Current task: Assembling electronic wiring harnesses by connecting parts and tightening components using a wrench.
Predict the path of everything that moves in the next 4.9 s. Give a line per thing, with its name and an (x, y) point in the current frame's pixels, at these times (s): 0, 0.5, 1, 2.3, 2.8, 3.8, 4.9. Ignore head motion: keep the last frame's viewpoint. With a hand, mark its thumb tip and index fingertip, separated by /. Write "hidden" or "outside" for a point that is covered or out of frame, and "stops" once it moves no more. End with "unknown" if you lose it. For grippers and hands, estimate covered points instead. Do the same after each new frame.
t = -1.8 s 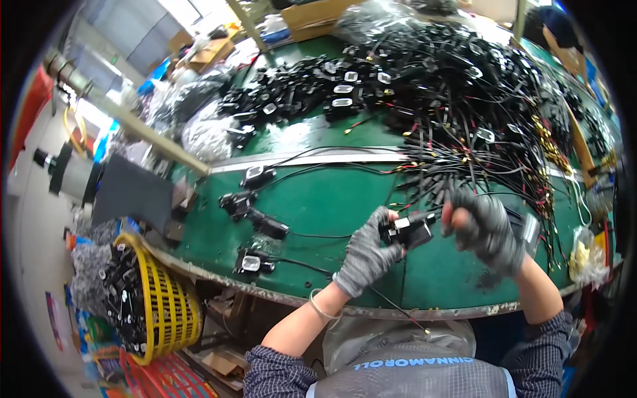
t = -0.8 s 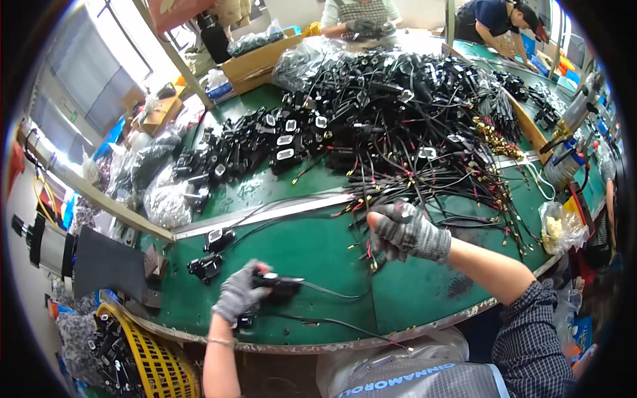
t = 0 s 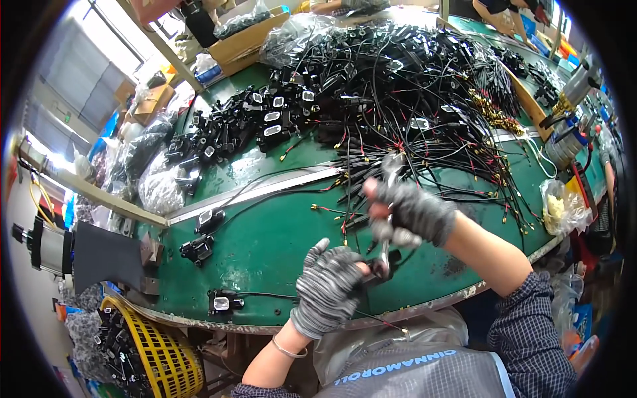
silver open-ended wrench: (386, 214) (401, 199) (439, 222) (423, 250) (412, 236) (409, 228) (404, 242)
black switch housing with cable: (376, 267) (381, 263) (368, 255) (366, 254) (361, 251) (353, 250) (349, 255)
left hand: (356, 277)/(359, 261) (363, 273)/(363, 255) (367, 271)/(359, 249) (367, 264)/(364, 246) (364, 260)/(360, 244) (366, 266)/(359, 244) (352, 264)/(339, 244)
right hand: (370, 188)/(378, 229) (385, 182)/(389, 221) (408, 228)/(396, 243) (393, 237)/(383, 236) (375, 215)/(377, 236) (371, 226)/(373, 239) (386, 234)/(382, 227)

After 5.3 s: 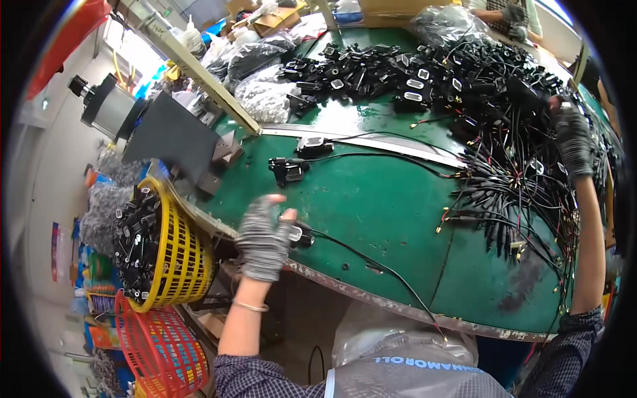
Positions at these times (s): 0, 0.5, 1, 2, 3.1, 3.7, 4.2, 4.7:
silver open-ended wrench: (569, 124) (481, 223) (494, 228) (508, 235) (522, 209) (517, 239) (528, 248) (525, 253)
black switch housing with cable: (299, 235) (364, 222) (451, 275) (462, 283) (458, 262) (447, 246) (441, 241) (446, 245)
left hand: (293, 215)/(282, 204) (365, 232)/(351, 217) (436, 274)/(446, 251) (443, 268)/(459, 256) (448, 267)/(450, 249) (446, 262)/(443, 238) (447, 258)/(438, 229) (453, 264)/(450, 238)
right hand: (549, 108)/(545, 107) (475, 200)/(466, 232) (495, 193)/(489, 235) (509, 198)/(499, 240) (527, 190)/(510, 222) (492, 193)/(482, 217) (529, 209)/(493, 236) (509, 235)/(489, 248)

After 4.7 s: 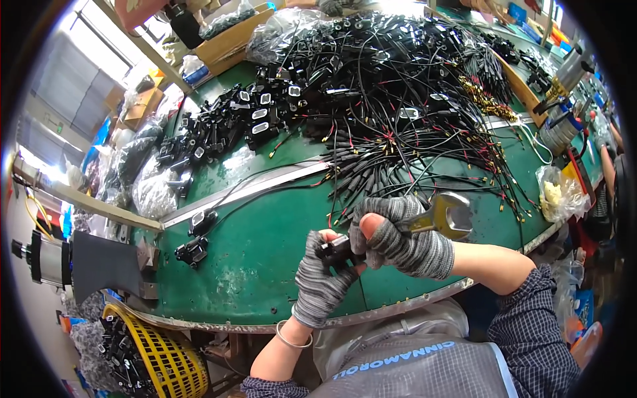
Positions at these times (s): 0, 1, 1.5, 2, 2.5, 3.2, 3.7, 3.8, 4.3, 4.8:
silver open-ended wrench: (408, 226) (399, 222) (400, 185) (399, 123) (509, 103) (501, 94) (372, 148) (372, 152) (342, 199) (369, 190)
black switch housing with cable: (338, 252) (336, 249) (338, 231) (377, 185) (352, 55) hidden hidden hidden hidden hidden
black switch housing with cable: (192, 251) (192, 251) (192, 251) (192, 251) (192, 251) (197, 256) (297, 217) (319, 217) (321, 225) (298, 256)
left hand: (362, 261)/(341, 241) (356, 252)/(336, 234) (360, 246)/(335, 214) (384, 195)/(384, 174) (353, 47)/(327, 31) (203, 267)/(185, 250) (271, 232)/(263, 220) (276, 232)/(266, 223) (333, 240)/(308, 218) (295, 264)/(282, 244)
right hand: (365, 227)/(366, 241) (353, 178)/(368, 220) (355, 172)/(363, 213) (382, 123)/(394, 150) (494, 88)/(494, 105) (487, 76)/(487, 92) (352, 129)/(354, 177) (344, 140)/(347, 181) (331, 212)/(333, 218) (349, 178)/(342, 207)

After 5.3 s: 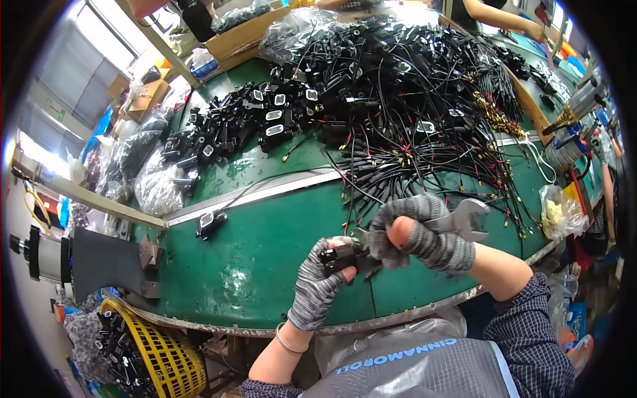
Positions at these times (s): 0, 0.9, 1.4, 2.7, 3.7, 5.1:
silver open-ended wrench: (423, 229) (397, 202) (398, 193) (446, 191) (407, 165) (393, 151)
black switch housing with cable: (345, 259) (377, 263) (380, 259) (366, 232) (377, 234) (369, 218)
left hand: (353, 268)/(344, 241) (369, 264)/(370, 251) (367, 257)/(369, 244) (375, 247)/(364, 226) (375, 239)/(371, 224) (369, 225)/(359, 206)
right hand: (393, 234)/(382, 248) (384, 180)/(396, 222) (382, 180)/(394, 219) (407, 180)/(397, 207) (394, 160)/(386, 186) (372, 163)/(381, 189)

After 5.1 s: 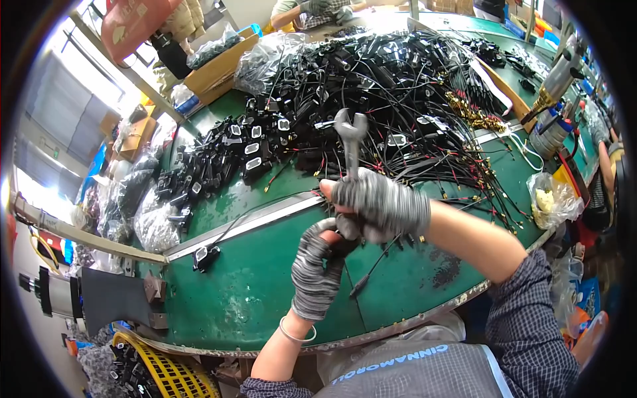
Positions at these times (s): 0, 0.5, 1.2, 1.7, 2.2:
silver open-ended wrench: (352, 177) (350, 170) (342, 151) (365, 183) (471, 78)
black switch housing with cable: (341, 242) (337, 238) (330, 226) (324, 222) (342, 92)
left hand: (345, 246)/(333, 230) (341, 245)/(329, 226) (340, 237)/(326, 215) (344, 221)/(329, 197) (342, 102)/(328, 84)
right hand: (333, 192)/(346, 215) (326, 189)/(340, 207) (317, 151)/(332, 183) (331, 194)/(339, 196) (460, 75)/(461, 84)

